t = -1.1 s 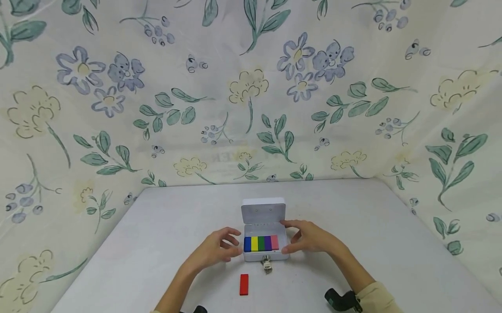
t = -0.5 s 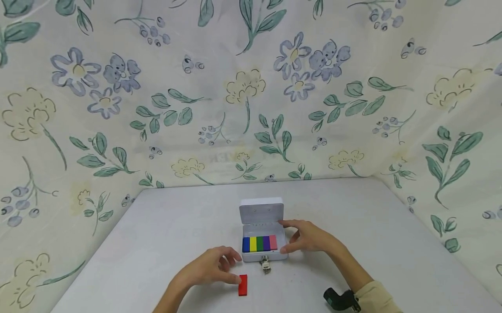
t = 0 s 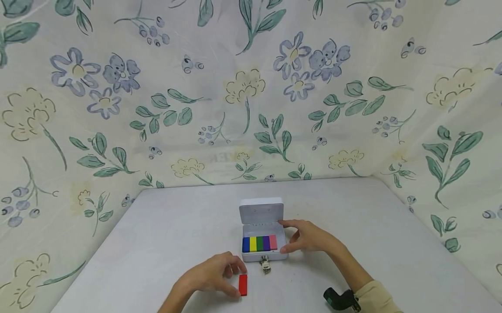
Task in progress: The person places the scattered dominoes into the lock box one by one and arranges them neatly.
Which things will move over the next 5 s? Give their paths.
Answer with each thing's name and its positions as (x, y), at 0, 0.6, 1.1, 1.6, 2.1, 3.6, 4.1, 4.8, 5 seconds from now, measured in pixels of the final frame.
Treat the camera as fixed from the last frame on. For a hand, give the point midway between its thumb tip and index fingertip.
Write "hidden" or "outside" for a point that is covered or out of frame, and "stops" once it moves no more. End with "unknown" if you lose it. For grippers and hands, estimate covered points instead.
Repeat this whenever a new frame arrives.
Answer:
red domino: (243, 285) (244, 285) (244, 285) (244, 283) (245, 282) (264, 254) (269, 240) (275, 232) (276, 233)
left hand: (237, 285) (238, 286) (237, 286) (239, 285) (240, 284) (259, 257) (264, 242) (270, 234) (271, 235)

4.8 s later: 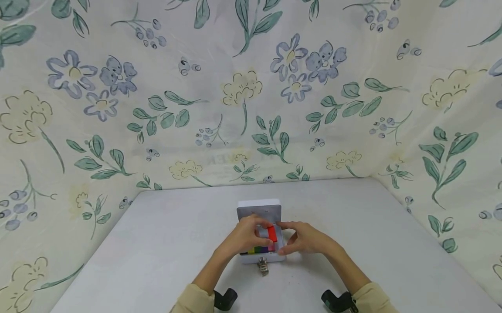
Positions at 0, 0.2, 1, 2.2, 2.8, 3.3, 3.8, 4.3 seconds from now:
red domino: (272, 234) (274, 235) (276, 239) stops

